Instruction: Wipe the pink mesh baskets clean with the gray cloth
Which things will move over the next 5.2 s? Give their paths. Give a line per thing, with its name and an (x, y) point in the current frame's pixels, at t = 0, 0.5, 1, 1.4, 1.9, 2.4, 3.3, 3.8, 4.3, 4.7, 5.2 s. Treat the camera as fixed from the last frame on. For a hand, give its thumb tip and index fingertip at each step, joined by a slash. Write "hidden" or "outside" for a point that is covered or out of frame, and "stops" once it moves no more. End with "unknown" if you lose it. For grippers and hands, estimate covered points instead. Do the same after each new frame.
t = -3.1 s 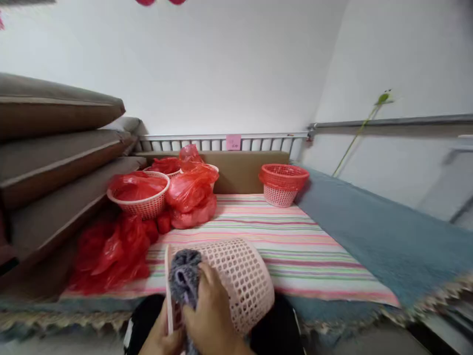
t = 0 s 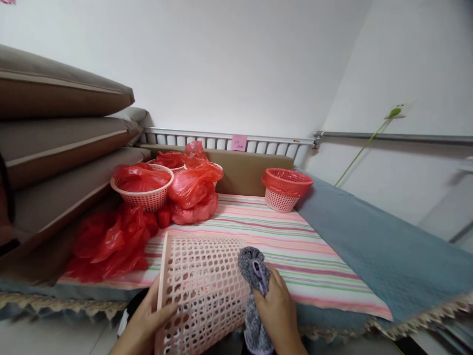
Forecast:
pink mesh basket: (205, 288) (211, 285) (207, 292) (204, 296) (208, 295) (212, 294) (188, 289) (181, 302) (173, 293) (170, 289) (167, 293)
gray cloth: (255, 293) (167, 285) (263, 295) (237, 281) (204, 290) (292, 309) (267, 294) (217, 279) (180, 277) (193, 252) (178, 297)
left hand: (180, 300)/(173, 270) (180, 317)/(174, 282) unknown
right hand: (264, 287)/(263, 264) (184, 310)/(173, 274) (268, 284)/(266, 266) (242, 269)/(239, 254) (214, 271)/(208, 262) (289, 297)/(283, 286) (266, 284)/(265, 276) (228, 287)/(221, 254) (200, 288)/(183, 259) (193, 227)/(185, 224) (207, 305)/(189, 292)

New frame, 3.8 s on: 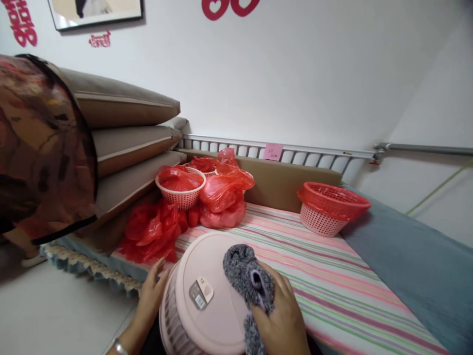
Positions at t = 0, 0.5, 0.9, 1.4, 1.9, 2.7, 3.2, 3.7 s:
pink mesh basket: (208, 301) (207, 289) (203, 284) (201, 287) (203, 285) (195, 279) (191, 283) (191, 288)
gray cloth: (250, 288) (214, 276) (226, 254) (213, 294) (190, 284) (243, 255) (203, 234) (187, 242)
left hand: (172, 269)/(167, 258) (198, 295)/(184, 247) (196, 280)/(179, 237) (194, 288)/(177, 240) (192, 281)/(178, 240) (207, 302)/(211, 266) (222, 301)/(218, 270) (215, 295)/(218, 271)
right hand: (260, 300)/(255, 264) (233, 292)/(218, 259) (227, 230)/(218, 226) (241, 311)/(223, 292) (211, 292)/(196, 285) (243, 237)/(235, 231) (201, 222)/(195, 217) (192, 232)/(179, 232)

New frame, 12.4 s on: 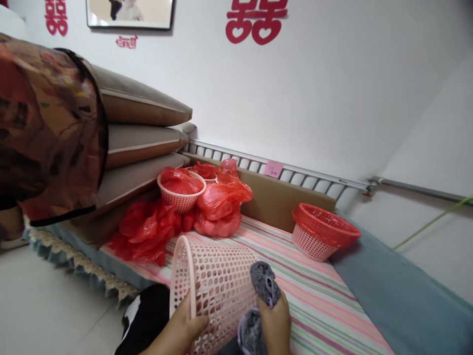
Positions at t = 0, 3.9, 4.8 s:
pink mesh basket: (214, 291) (225, 300) (224, 301)
gray cloth: (259, 303) (201, 302) (190, 300)
left hand: (215, 318)/(216, 280) (210, 354)/(211, 317) (224, 346)/(225, 330)
right hand: (262, 291)/(265, 285) (216, 319)/(210, 282) (189, 326)/(188, 287)

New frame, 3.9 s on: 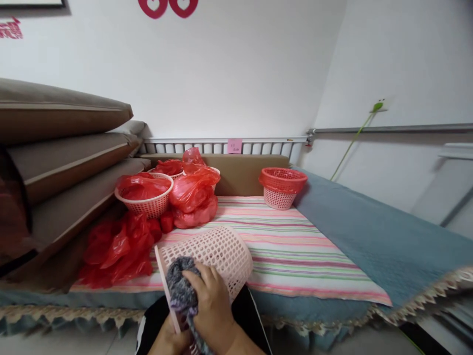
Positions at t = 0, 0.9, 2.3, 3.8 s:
pink mesh basket: (207, 276) (208, 277) hidden (204, 285)
gray cloth: (183, 289) (171, 293) (180, 303) (245, 265)
left hand: (199, 325)/(199, 296) (213, 311)/(215, 299) unknown
right hand: (201, 295)/(188, 268) (176, 314)/(165, 283) (192, 312)/(186, 283) (252, 255)/(246, 237)

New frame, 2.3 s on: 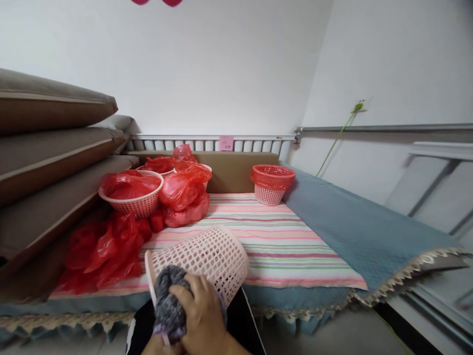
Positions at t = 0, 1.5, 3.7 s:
gray cloth: (171, 303) (237, 262) (223, 270)
right hand: (183, 311)/(176, 282) (243, 251)/(238, 234) (222, 254)/(215, 234)

